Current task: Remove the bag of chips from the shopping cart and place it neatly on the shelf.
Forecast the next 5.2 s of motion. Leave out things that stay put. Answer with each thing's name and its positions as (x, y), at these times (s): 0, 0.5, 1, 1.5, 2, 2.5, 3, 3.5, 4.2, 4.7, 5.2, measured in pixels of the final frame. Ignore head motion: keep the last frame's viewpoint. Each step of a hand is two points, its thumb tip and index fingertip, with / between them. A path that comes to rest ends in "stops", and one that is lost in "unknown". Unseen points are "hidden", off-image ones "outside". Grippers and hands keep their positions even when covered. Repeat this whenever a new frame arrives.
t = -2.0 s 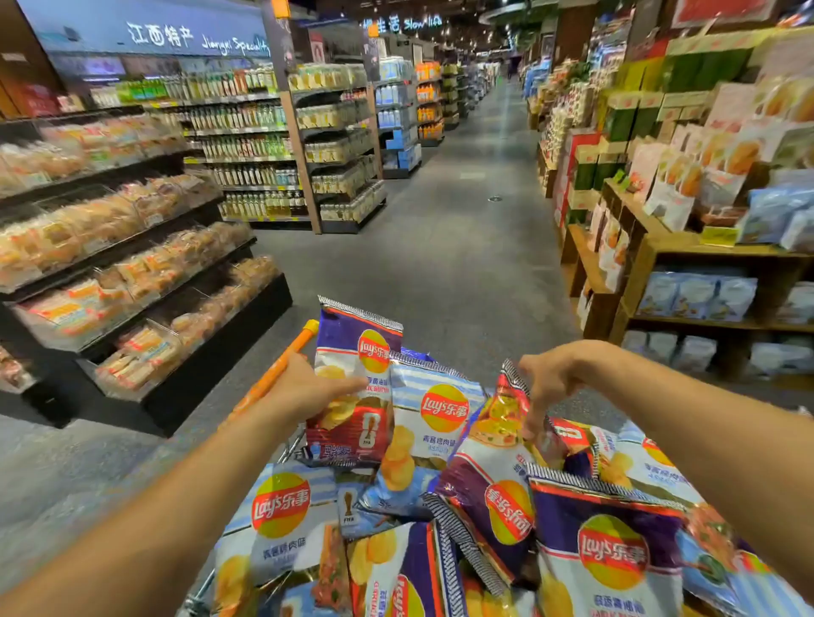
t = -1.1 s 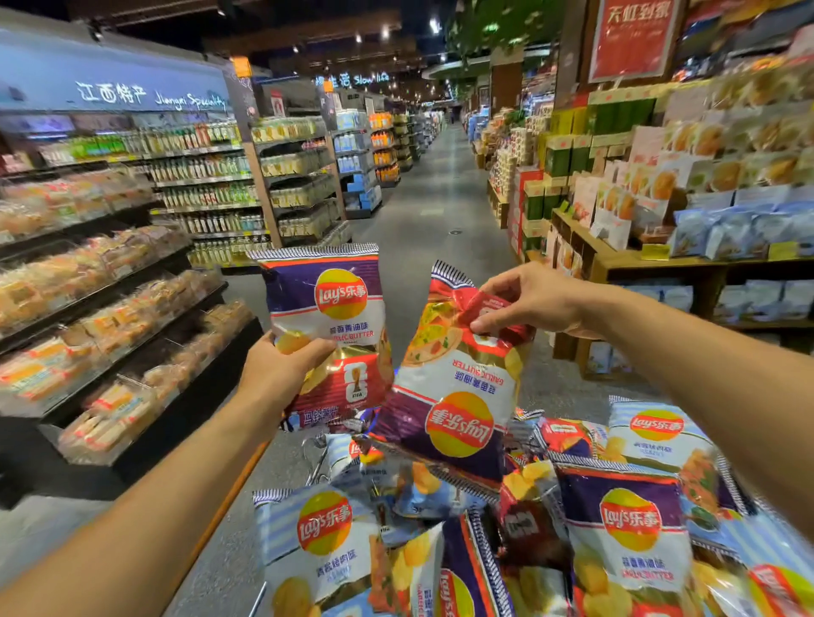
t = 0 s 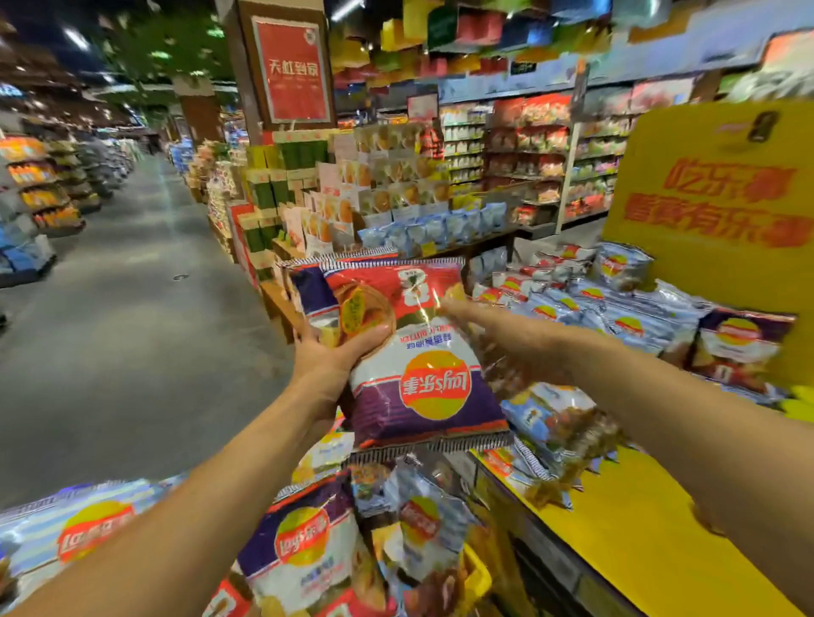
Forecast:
purple Lay's chip bag: (313, 295) (565, 253) (712, 298) (704, 289) (738, 291) (773, 292) (766, 284) (777, 277) outside outside outside
purple Lay's chip bag: (413, 356) (609, 342) (716, 378) (732, 355) (770, 337) outside (803, 319) (804, 328) outside outside outside
left hand: (393, 332)/(359, 316) (511, 306)/(553, 327) (707, 324)/(699, 335) (722, 338)/(721, 342) (757, 317)/(768, 338) (802, 320)/(785, 325) (761, 348)/(758, 315) (798, 342)/(780, 312) outside/(803, 362) (804, 392)/(766, 360) (702, 316)/(713, 314)
right hand: (439, 306)/(445, 350) (634, 384)/(608, 361) (753, 375)/(731, 331) (746, 316)/(762, 363) (791, 350)/(782, 363) outside/(813, 332) (784, 347)/(791, 342) (790, 353)/(809, 345) outside outside (737, 331)/(744, 339)

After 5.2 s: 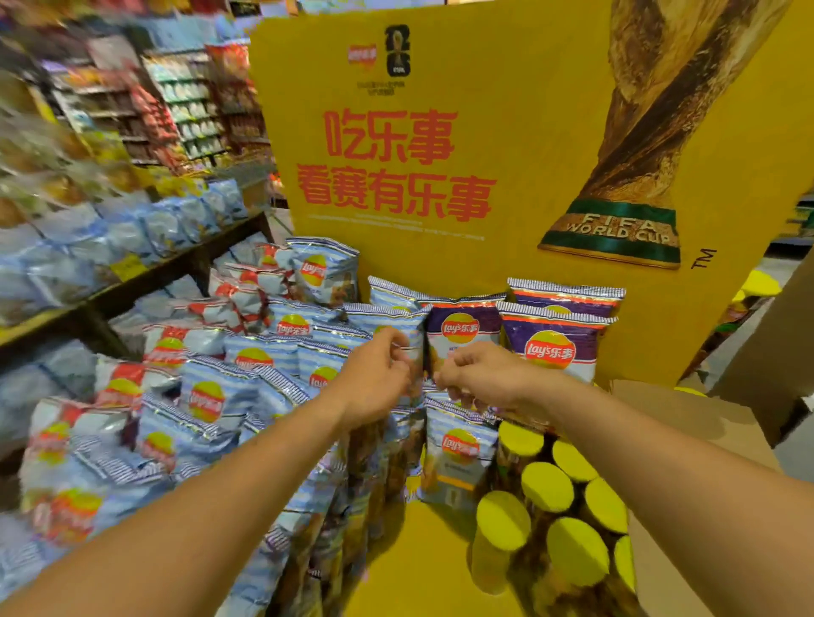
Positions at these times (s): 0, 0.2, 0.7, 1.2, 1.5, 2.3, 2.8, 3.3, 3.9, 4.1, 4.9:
blue striped Lay's chip bag: hidden hidden hidden hidden hidden outside outside outside outside (264, 567) (406, 445)
blue striped Lay's chip bag: hidden hidden hidden hidden hidden outside outside outside outside outside (411, 522)
left hand: (396, 363)/(410, 352) (306, 371)/(315, 363) outside unknown
right hand: (439, 376)/(447, 391) (344, 375)/(358, 392) outside unknown

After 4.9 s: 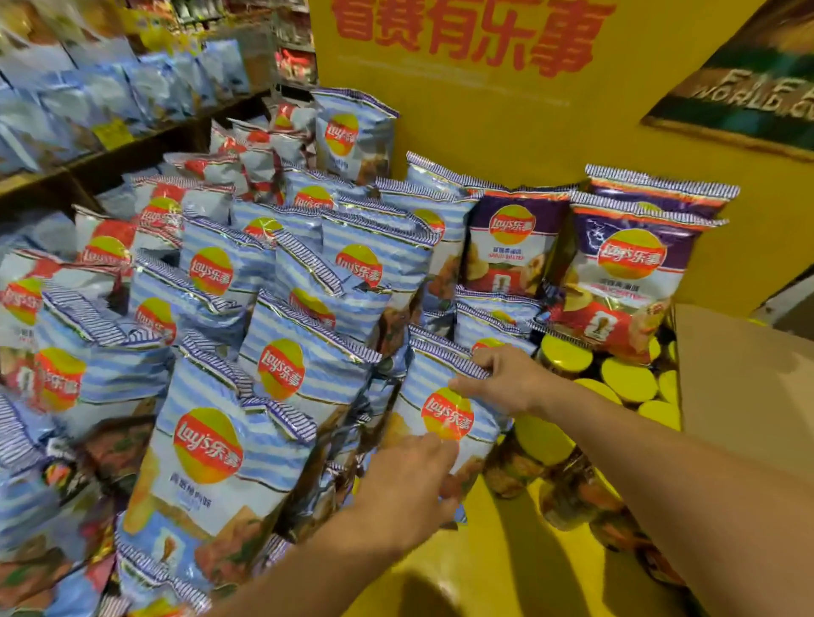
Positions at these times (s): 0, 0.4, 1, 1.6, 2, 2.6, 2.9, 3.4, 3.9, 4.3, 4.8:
blue striped Lay's chip bag: (439, 346) (453, 356) (469, 375) stops
blue striped Lay's chip bag: (439, 426) (445, 421) (437, 443) stops
left hand: (464, 487)/(450, 463) (464, 453)/(456, 415) (351, 585)/(362, 566) outside outside outside outside outside outside outside (625, 348)/(578, 363)
right hand: (449, 388)/(466, 374) (480, 385)/(480, 380) (417, 583)/(420, 609) outside outside outside outside outside outside outside (652, 419)/(640, 376)

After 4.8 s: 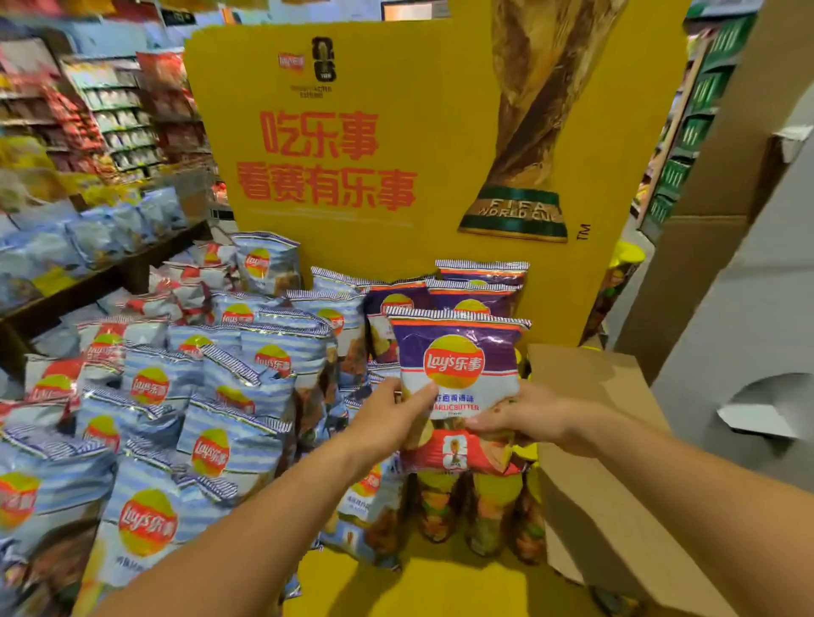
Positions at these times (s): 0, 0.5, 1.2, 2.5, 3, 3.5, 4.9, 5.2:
purple Lay's chip bag: (455, 392) (393, 332) (385, 328) (385, 345) stops
left hand: (436, 381)/(420, 398) (379, 333)/(359, 324) (379, 361)/(374, 316) outside unknown
right hand: (458, 423)/(461, 399) (408, 351)/(413, 350) (385, 379)/(390, 334) (29, 546)/(49, 565) outside outside outside outside/(288, 614)

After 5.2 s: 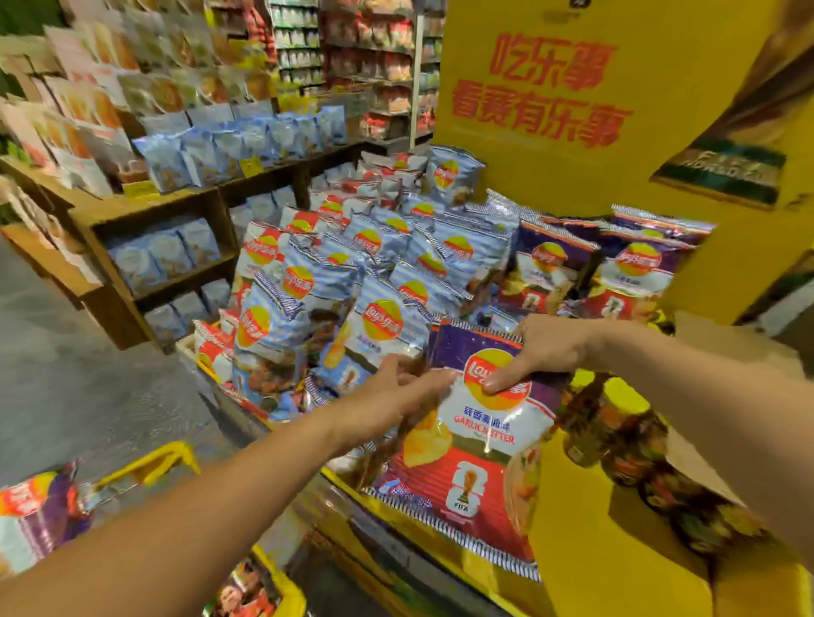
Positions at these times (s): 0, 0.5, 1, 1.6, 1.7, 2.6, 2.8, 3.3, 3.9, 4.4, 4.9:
purple Lay's chip bag: (473, 439) (515, 404) (575, 372) (633, 291) (626, 300) (630, 281) (634, 277) stops
purple Lay's chip bag: (426, 375) (468, 420) (509, 352) (619, 245) (616, 241) (551, 271) (551, 273) (542, 270) stops
left hand: (456, 371)/(428, 371) (507, 395)/(485, 381) (538, 302)/(529, 338) (625, 318)/(590, 272) (620, 323)/(587, 276) (542, 288)/(523, 266) (538, 293)/(536, 274) (513, 281)/(515, 275) (294, 317)/(304, 317) outside unknown
right hand: (481, 393)/(504, 383) (513, 369)/(562, 347) (592, 340)/(576, 336) (631, 275)/(648, 271) (624, 267)/(636, 271) (639, 278)/(648, 259) (628, 283)/(634, 284) (556, 279)/(568, 282) (318, 321)/(343, 328) outside outside

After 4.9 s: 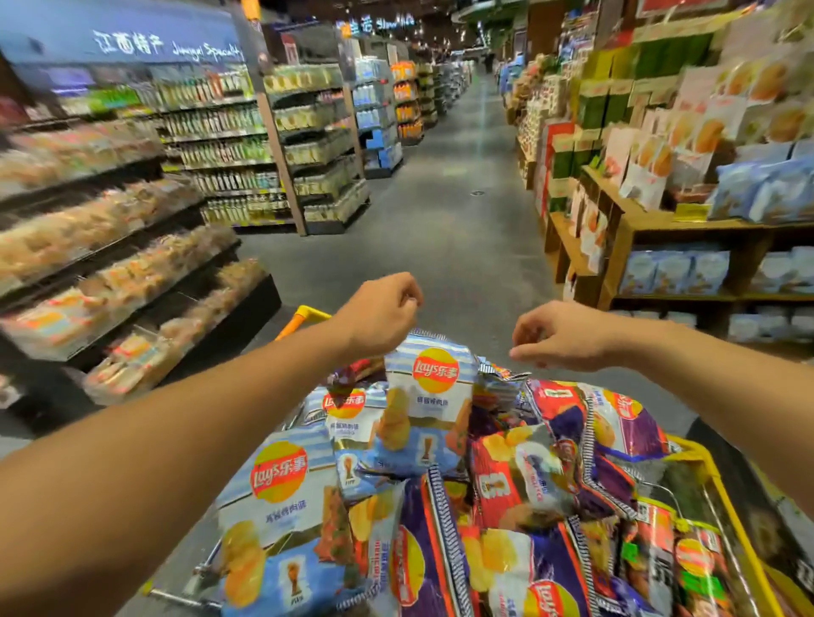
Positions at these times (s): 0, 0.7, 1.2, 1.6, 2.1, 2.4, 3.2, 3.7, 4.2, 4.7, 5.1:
blue striped Lay's chip bag: (426, 405) (429, 399) (436, 335) (604, 346) outside outside outside outside outside hidden hidden
blue striped Lay's chip bag: (499, 382) (482, 368) (531, 315) (760, 332) outside outside outside outside outside hidden hidden
left hand: (406, 300)/(417, 306) (437, 368)/(418, 354) (445, 309)/(432, 300) (628, 320)/(617, 294) outside outside outside outside outside (771, 492)/(773, 500) (489, 431)/(501, 442)
right hand: (507, 353)/(518, 356) (482, 388)/(479, 356) (537, 293)/(547, 309) (758, 304)/(770, 318) outside outside outside outside outside outside (528, 443)/(530, 456)

